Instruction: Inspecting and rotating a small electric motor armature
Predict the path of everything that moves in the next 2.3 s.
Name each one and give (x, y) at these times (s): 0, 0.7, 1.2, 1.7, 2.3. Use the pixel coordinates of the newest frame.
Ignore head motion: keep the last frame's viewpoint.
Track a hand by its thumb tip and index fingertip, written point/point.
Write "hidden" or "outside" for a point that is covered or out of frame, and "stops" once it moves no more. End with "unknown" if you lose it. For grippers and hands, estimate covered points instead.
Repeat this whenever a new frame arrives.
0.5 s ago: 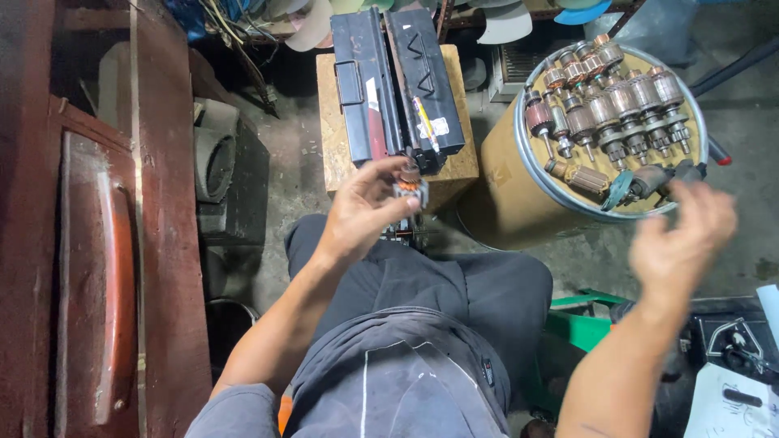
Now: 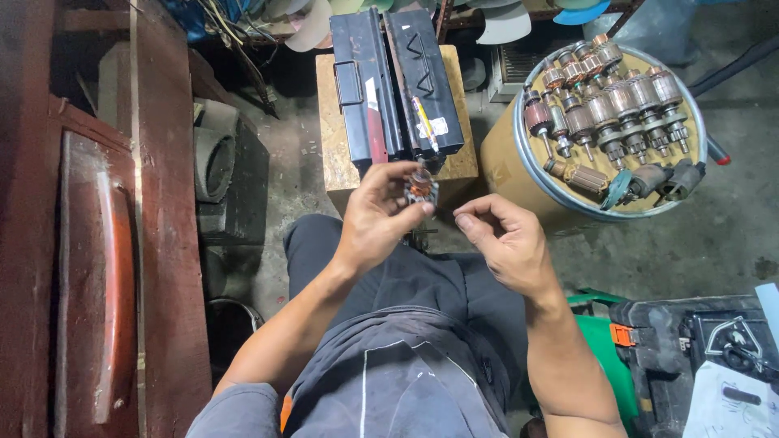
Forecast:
small motor armature with copper windings: (420, 189) (396, 176) (386, 176) (383, 179) (435, 197)
left hand: (429, 207)/(421, 166) (408, 191)/(394, 150) (397, 190)/(384, 152) (387, 191)/(388, 155) (438, 222)/(435, 174)
right hand: (458, 220)/(457, 217) (566, 202)/(564, 200) (665, 198)/(663, 197) (719, 199)/(726, 199) (487, 226)/(486, 194)

